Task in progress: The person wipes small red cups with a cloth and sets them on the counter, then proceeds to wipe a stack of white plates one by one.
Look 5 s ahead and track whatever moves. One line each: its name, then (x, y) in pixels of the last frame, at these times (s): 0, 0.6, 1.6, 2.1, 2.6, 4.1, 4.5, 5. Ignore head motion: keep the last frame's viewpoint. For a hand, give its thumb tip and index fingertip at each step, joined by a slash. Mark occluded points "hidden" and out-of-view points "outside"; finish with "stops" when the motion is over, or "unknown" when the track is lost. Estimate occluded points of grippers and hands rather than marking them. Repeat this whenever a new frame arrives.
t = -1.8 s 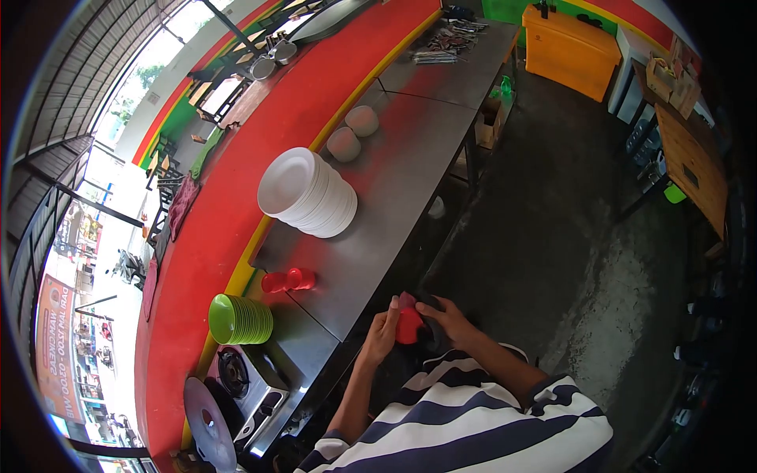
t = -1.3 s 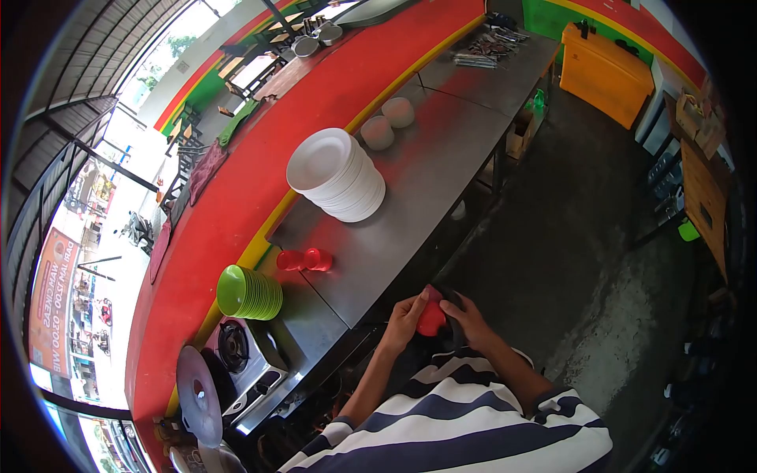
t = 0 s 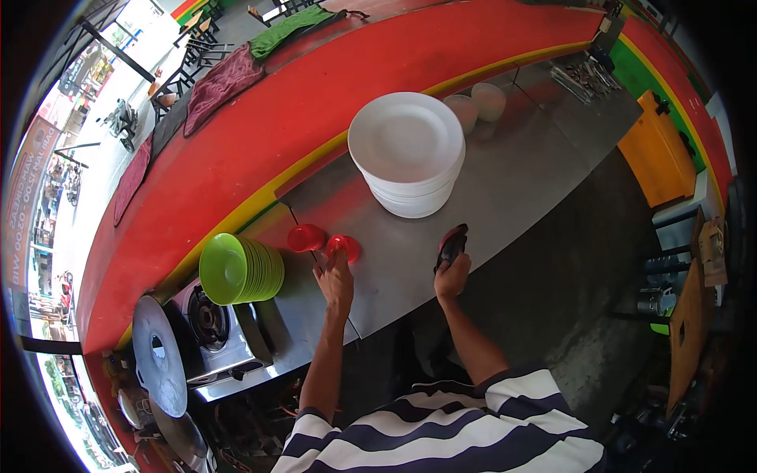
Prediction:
small red cup: (343, 247) (339, 245) (341, 212) (341, 212) (339, 199) (335, 191) stops
short stack of red cups: (347, 252) (344, 251) (345, 217) (345, 217) (340, 205) (339, 195) stops
grey and maroon cloth: (452, 246) (450, 243) (449, 242) (453, 230) (461, 197) (458, 220) (460, 227) (461, 235)
left hand: (340, 263)/(342, 248) (363, 255)/(329, 250) (354, 241)/(339, 231) (350, 232)/(339, 226) (348, 216)/(338, 212) (312, 238)/(323, 229) (365, 141)/(350, 144) (371, 156)/(349, 133)
right hand: (448, 260)/(458, 250) (446, 259)/(456, 250) (447, 258)/(458, 248) (453, 247)/(460, 239) (461, 212)/(467, 204) (459, 231)/(467, 220) (462, 242)/(472, 232) (467, 242)/(474, 234)

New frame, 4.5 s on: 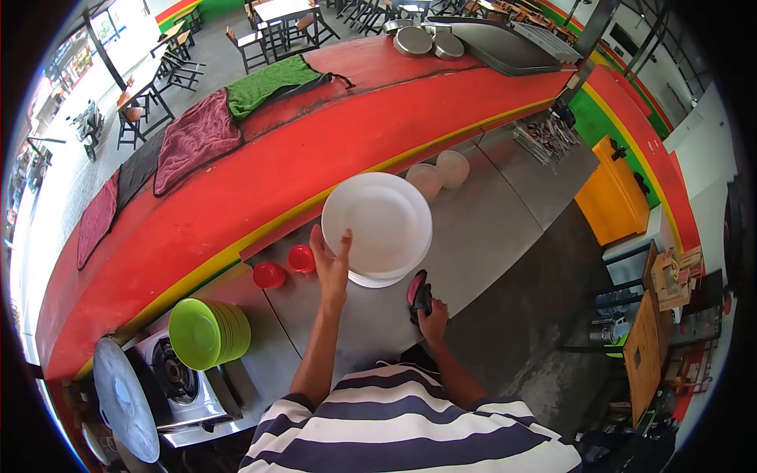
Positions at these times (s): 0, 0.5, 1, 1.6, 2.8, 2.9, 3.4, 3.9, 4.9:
grey and maroon cloth: (419, 296) (420, 302) (476, 263) (426, 206) (436, 310) (442, 288) (508, 296) (521, 333) (472, 324)
white plate: (377, 223) (374, 227) (339, 219) (389, 261) (452, 291) (455, 300) (424, 313) (442, 342) (426, 343)
left hand: (342, 233)/(324, 227) (346, 246)/(325, 218) (301, 236)/(290, 215) (358, 267)/(355, 238) (427, 298)/(430, 276) (427, 296)/(430, 275) (388, 300)/(396, 283) (420, 315)/(422, 282) (430, 341)/(418, 349)
right hand: (421, 309)/(430, 300) (425, 309)/(432, 301) (492, 264)/(491, 252) (420, 226)/(434, 195) (407, 342)/(421, 309) (417, 315)/(433, 286) (536, 292)/(530, 279) (548, 338)/(530, 326) (472, 329)/(474, 320)

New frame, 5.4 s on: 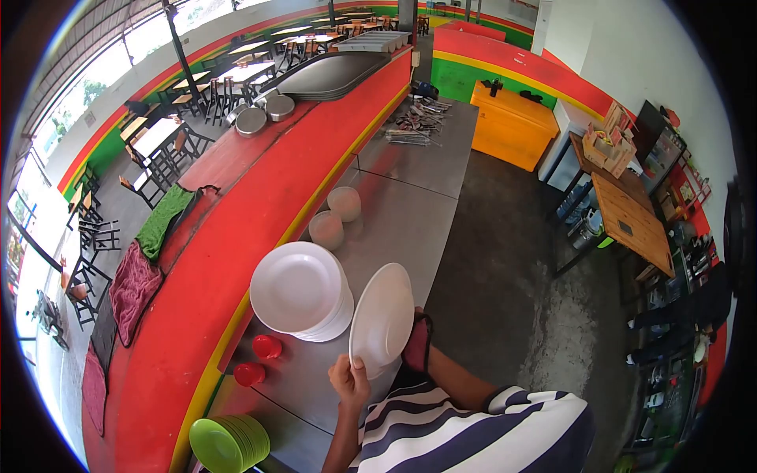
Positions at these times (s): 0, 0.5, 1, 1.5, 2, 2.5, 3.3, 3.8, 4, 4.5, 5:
grey and maroon cloth: (418, 342) (374, 323) (403, 311) (395, 297) (414, 343) (453, 358) (438, 327) (435, 305) (435, 295) (435, 266) (417, 263)
white plate: (382, 319) (369, 367) (364, 336) (394, 335) (417, 335) (412, 352) (397, 321) (396, 295) (394, 283) (391, 257) (389, 259)
left hand: (352, 359)/(357, 364) (335, 353)/(338, 369) (319, 351)/(332, 364) (369, 322)/(373, 342) (372, 343)/(363, 362) (367, 335)/(368, 327) (372, 344)/(377, 347) (373, 324)/(379, 330) (374, 312)/(381, 318) (377, 292)/(384, 297) (296, 339)/(291, 340)
right hand: (406, 311)/(393, 311) (367, 323)/(368, 311) (403, 312)/(403, 295) (394, 302)/(395, 288) (433, 310)/(419, 319) (433, 340)/(425, 348) (429, 323)/(435, 315) (426, 300)/(431, 297) (428, 288)/(434, 285) (429, 255)/(432, 254) (411, 249)/(412, 248)

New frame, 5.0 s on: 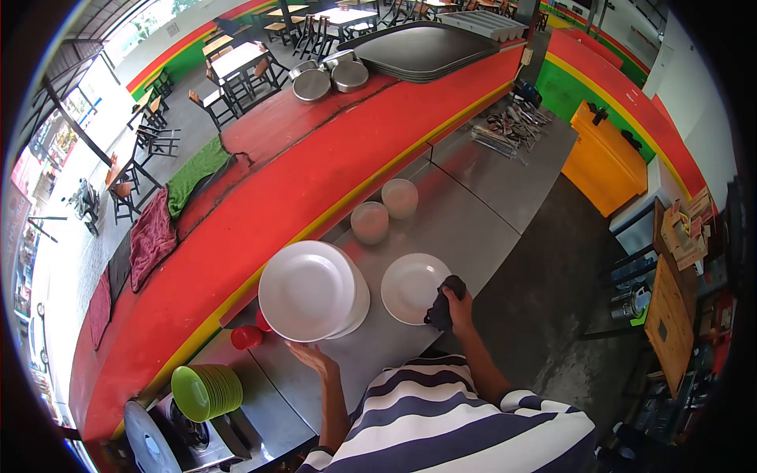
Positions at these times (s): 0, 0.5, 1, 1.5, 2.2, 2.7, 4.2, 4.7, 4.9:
grey and maroon cloth: (445, 303) (409, 341) (419, 371) (450, 329) (390, 346) (410, 351) (485, 266) (475, 277) (467, 281)
white plate: (306, 291) (307, 286) (291, 303) (282, 323) (373, 350) (428, 338) (465, 306) (439, 301) (430, 296)
left hand: (291, 340)/(290, 332) (295, 314)/(274, 303) (263, 323)/(249, 306) (228, 346)/(236, 321) (334, 358)/(340, 336) (384, 343)/(396, 334) (465, 293)/(455, 291) (422, 304)/(415, 297) (414, 310)/(406, 299)
right hand: (445, 288)/(448, 284) (403, 331)/(408, 322) (439, 359)/(433, 352) (453, 334)/(466, 320) (389, 366)/(388, 353) (387, 373)/(391, 353) (475, 287)/(483, 259) (465, 288)/(472, 268) (459, 284)/(461, 269)

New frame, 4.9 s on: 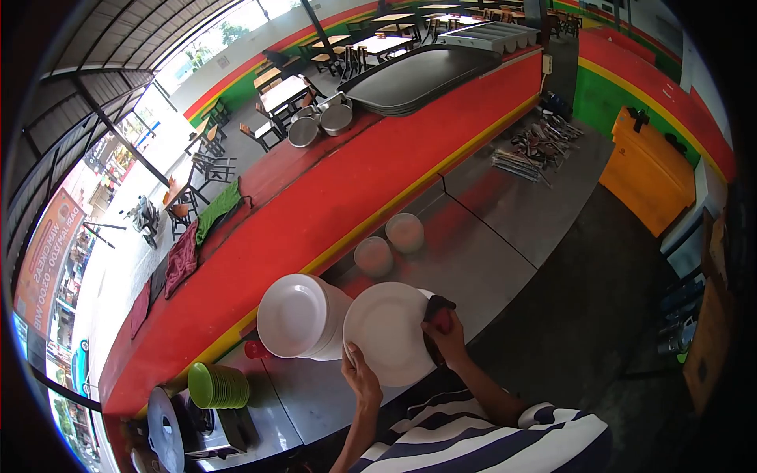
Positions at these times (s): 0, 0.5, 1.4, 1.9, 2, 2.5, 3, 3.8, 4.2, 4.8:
grey and maroon cloth: (438, 322) (408, 298) (435, 331) (420, 335) (422, 335) (468, 317) (492, 288) (444, 314) (392, 354) (405, 424)
white plate: (390, 333) (390, 354) (399, 358) (386, 362) (381, 358) (419, 359) (443, 322) (395, 345) (397, 376) (367, 447)
left hand: (350, 344)/(357, 333) (346, 346)/(357, 340) (359, 356)/(367, 349) (340, 364)/(352, 357) (337, 367)/(347, 356) (361, 355)/(374, 340) (408, 340)/(403, 358) (346, 352)/(367, 373) (373, 366)/(391, 382) outside
right hand: (424, 324)/(435, 309) (401, 323)/(407, 287) (423, 350)/(439, 316) (411, 350)/(425, 320) (419, 346)/(427, 326) (498, 308)/(470, 312) (498, 294)/(490, 285) (445, 317)/(441, 309) (400, 367)/(398, 347) (406, 443)/(402, 423)

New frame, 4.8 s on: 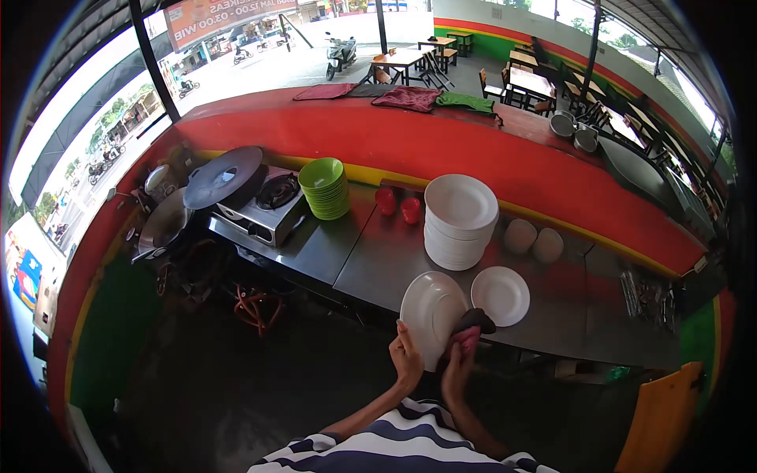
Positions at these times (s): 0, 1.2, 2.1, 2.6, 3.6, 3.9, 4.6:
grey and maroon cloth: (470, 331) (559, 307) (538, 286) (534, 286) (520, 276) (514, 271) (510, 274)
white plate: (433, 318) (512, 331) (507, 296) (499, 295) (502, 290) stops
left hand: (401, 325)/(412, 348) (475, 321)/(475, 315) (478, 295)/(471, 284) (472, 297)/(466, 291) (522, 277)/(518, 277) (551, 301)/(547, 298) (581, 305)/(593, 302)
right hand: (456, 343)/(463, 331) (574, 312)/(564, 300) (539, 281)/(537, 282) (534, 278)/(533, 280) (524, 267)/(523, 269) (514, 264)/(518, 266) (508, 271)/(512, 272)

